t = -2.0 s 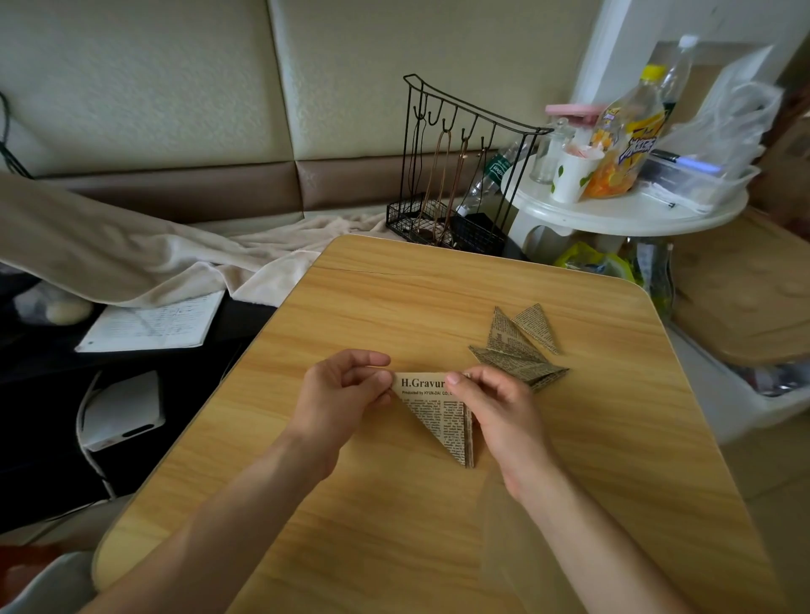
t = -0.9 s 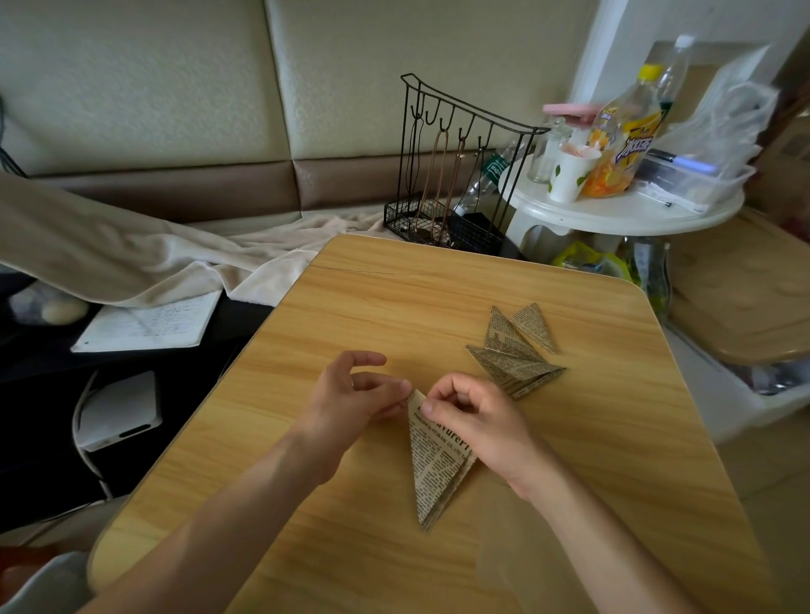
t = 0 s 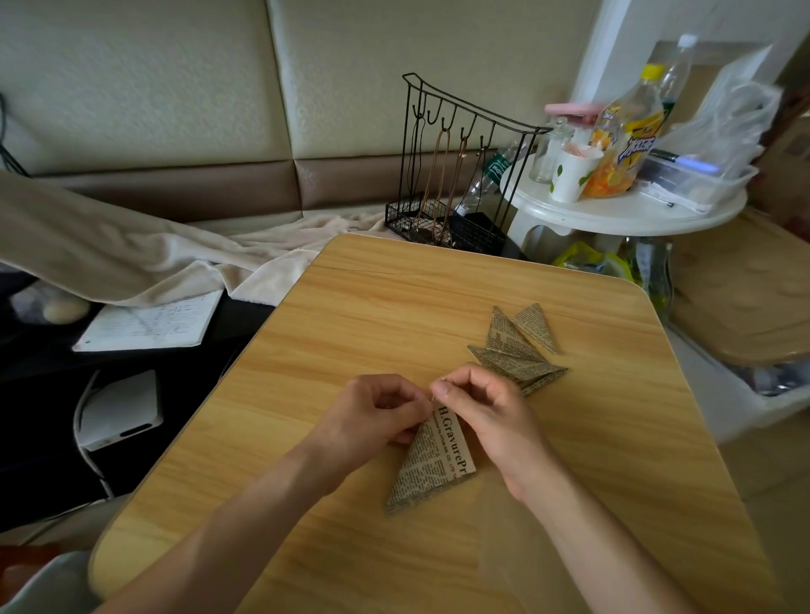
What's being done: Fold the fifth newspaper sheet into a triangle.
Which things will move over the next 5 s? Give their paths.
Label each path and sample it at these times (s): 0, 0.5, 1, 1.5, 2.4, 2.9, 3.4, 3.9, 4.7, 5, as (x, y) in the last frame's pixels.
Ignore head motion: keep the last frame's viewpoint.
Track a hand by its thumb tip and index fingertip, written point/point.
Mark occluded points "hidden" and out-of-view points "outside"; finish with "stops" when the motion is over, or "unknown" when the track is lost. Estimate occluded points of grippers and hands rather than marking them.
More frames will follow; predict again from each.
folded newspaper triangle: (434, 461) (434, 432) (431, 422) (441, 413) (441, 391) (424, 402) (425, 401) (404, 407) (397, 415) (400, 419)
left hand: (430, 406)/(430, 412) (422, 403)/(423, 413) (399, 395)/(402, 402) (409, 390)/(400, 402) (405, 381)/(406, 395) (427, 417)/(434, 407) (416, 396)/(406, 394) (410, 393)/(409, 395) (408, 392)/(417, 388) (411, 384)/(414, 377)
right hand: (433, 385)/(433, 397) (451, 374)/(446, 383) (430, 392)/(430, 393) (442, 383)/(443, 385) (434, 385)/(440, 372) (436, 389)/(441, 366) (430, 395)/(437, 375) (442, 389)/(445, 378) (440, 395)/(428, 388) (440, 396)/(429, 392)

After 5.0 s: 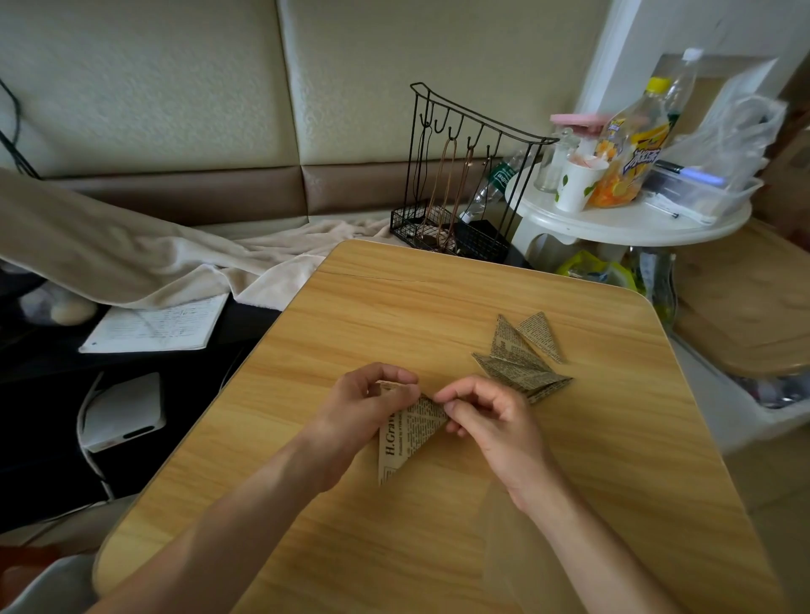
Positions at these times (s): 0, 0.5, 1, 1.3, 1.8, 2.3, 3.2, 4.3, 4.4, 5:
folded newspaper triangle: (405, 427) (410, 438) (414, 426) (412, 414) (409, 415) (418, 434) (418, 439) (416, 428) (414, 426) (397, 403)
left hand: (417, 391)/(419, 385) (422, 401)/(423, 402) (429, 408)/(426, 397) (405, 381)/(419, 392) (399, 382)/(416, 387) (413, 391)/(427, 398) (427, 395)/(430, 405) (425, 390)/(426, 406) (417, 381)/(424, 403) (380, 355)/(402, 371)

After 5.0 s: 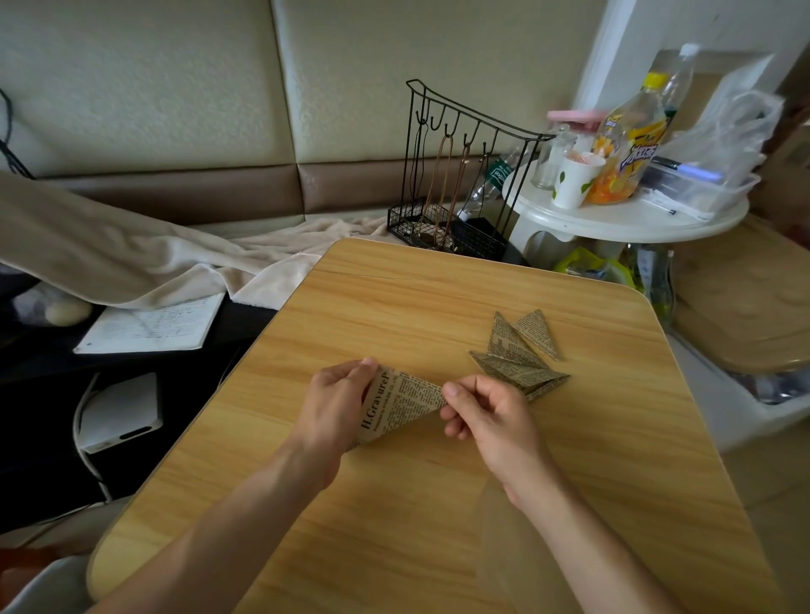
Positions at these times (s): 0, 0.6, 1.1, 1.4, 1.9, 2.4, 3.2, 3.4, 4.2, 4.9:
folded newspaper triangle: (394, 401) (393, 433) (403, 428) (396, 447) (394, 455) (399, 458) (415, 475) (417, 476) (426, 455) (418, 449)
left hand: (376, 353)/(398, 370) (425, 395)/(421, 399) (405, 384)/(412, 401) (420, 394)/(420, 408) (415, 391)/(416, 404) (421, 395)/(422, 403) (428, 404)/(426, 410) (432, 407)/(430, 412) (422, 408)/(424, 422) (419, 406)/(412, 415)
right hand: (446, 389)/(442, 402) (428, 398)/(425, 409) (445, 386)/(441, 397) (434, 394)/(431, 406) (443, 395)/(441, 399) (437, 395)/(433, 399) (432, 404)/(431, 410) (436, 402)/(435, 411) (451, 384)/(447, 400) (448, 390)/(446, 401)

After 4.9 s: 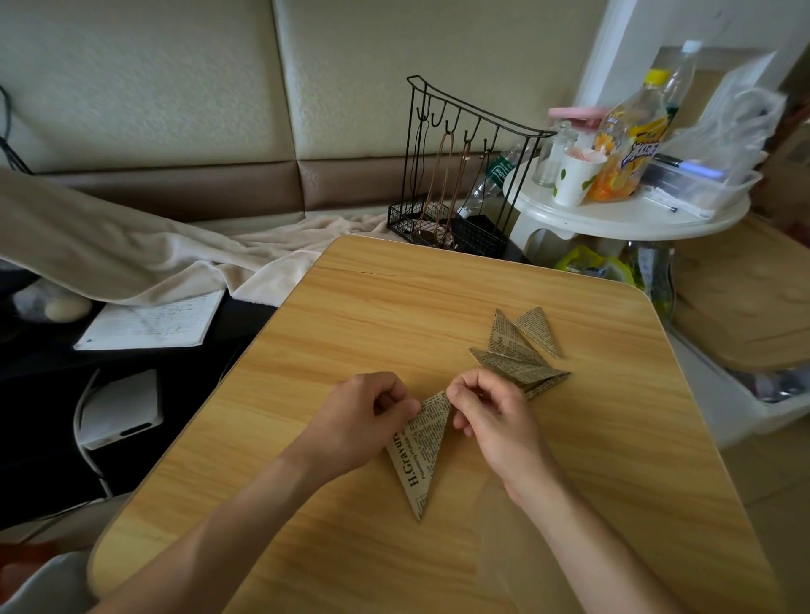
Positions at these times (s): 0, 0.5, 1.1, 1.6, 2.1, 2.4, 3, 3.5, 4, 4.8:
folded newspaper triangle: (418, 446) (412, 441) (436, 447) (428, 418) (435, 424) (440, 424) (442, 388) (434, 395) (443, 385) (443, 365)
left hand: (419, 402)/(412, 412) (416, 386)/(420, 397) (421, 407)/(422, 402) (418, 400)/(408, 378) (400, 388)/(413, 373) (402, 400)/(408, 375) (403, 397)/(399, 385) (394, 416)/(393, 393) (394, 417)/(400, 400) (398, 394)/(396, 393)
right hand: (448, 387)/(446, 398) (430, 395)/(432, 409) (436, 389)/(429, 402) (408, 431)/(418, 363) (450, 403)/(434, 392) (451, 397)/(436, 397) (458, 383)/(469, 374) (426, 418)/(422, 412) (436, 412)/(432, 415) (448, 390)/(449, 386)

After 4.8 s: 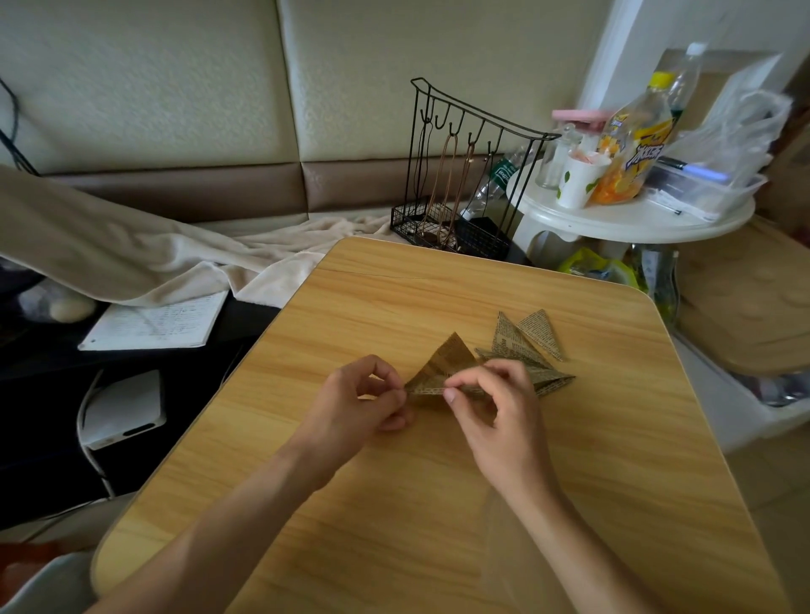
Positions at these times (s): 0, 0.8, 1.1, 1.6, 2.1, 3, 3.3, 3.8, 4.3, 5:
folded newspaper triangle: (447, 367) (440, 359) (442, 354) (439, 353) (447, 366) (457, 371) (452, 362) (449, 375) (445, 393) (445, 392)
left hand: (401, 396)/(399, 396) (407, 391)/(405, 393) (404, 390)/(406, 394) (401, 388)/(389, 376) (405, 392)/(406, 388) (407, 403)/(411, 390) (397, 381)/(406, 378) (397, 360)/(404, 373) (398, 375)/(406, 381) (416, 400)/(427, 381)
right hand: (451, 392)/(452, 388) (458, 386)/(457, 388) (458, 383)/(458, 385) (452, 384)/(454, 385) (451, 384)/(479, 351) (455, 386)/(479, 354) (454, 379)/(467, 353) (465, 369)/(472, 363) (442, 376)/(455, 348) (449, 378)/(452, 381)

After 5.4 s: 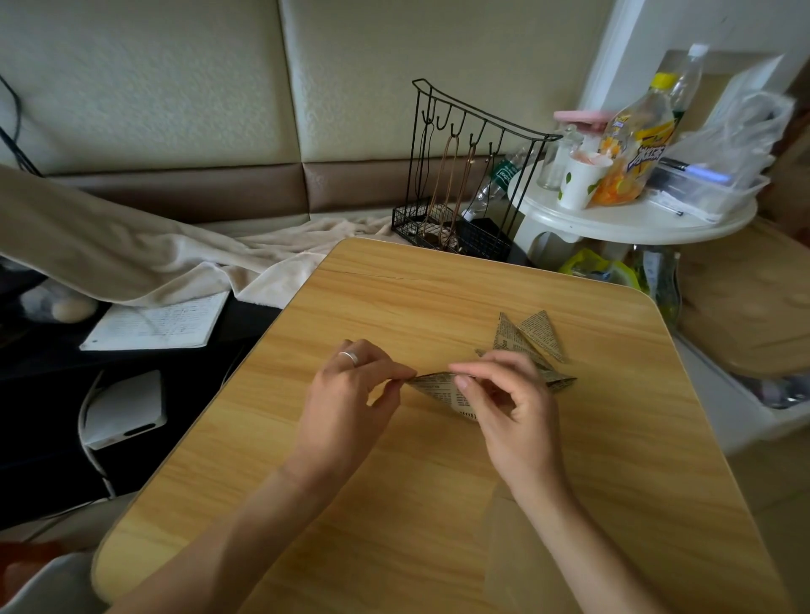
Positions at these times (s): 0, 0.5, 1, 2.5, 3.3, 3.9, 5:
folded newspaper triangle: (449, 390) (435, 402) (427, 403) (429, 409) (424, 376) (423, 378) (435, 390)
left hand: (394, 384)/(410, 370) (371, 399)/(402, 392) (373, 434)/(397, 409) (376, 437)/(388, 402) (392, 421)/(397, 421) (372, 439)/(385, 433) (363, 434)/(380, 407)
right hand: (462, 380)/(455, 367) (472, 409)/(441, 403) (450, 414)/(436, 404) (465, 408)/(473, 400) (426, 431)/(412, 400) (449, 420)/(448, 394) (431, 420)/(439, 421)

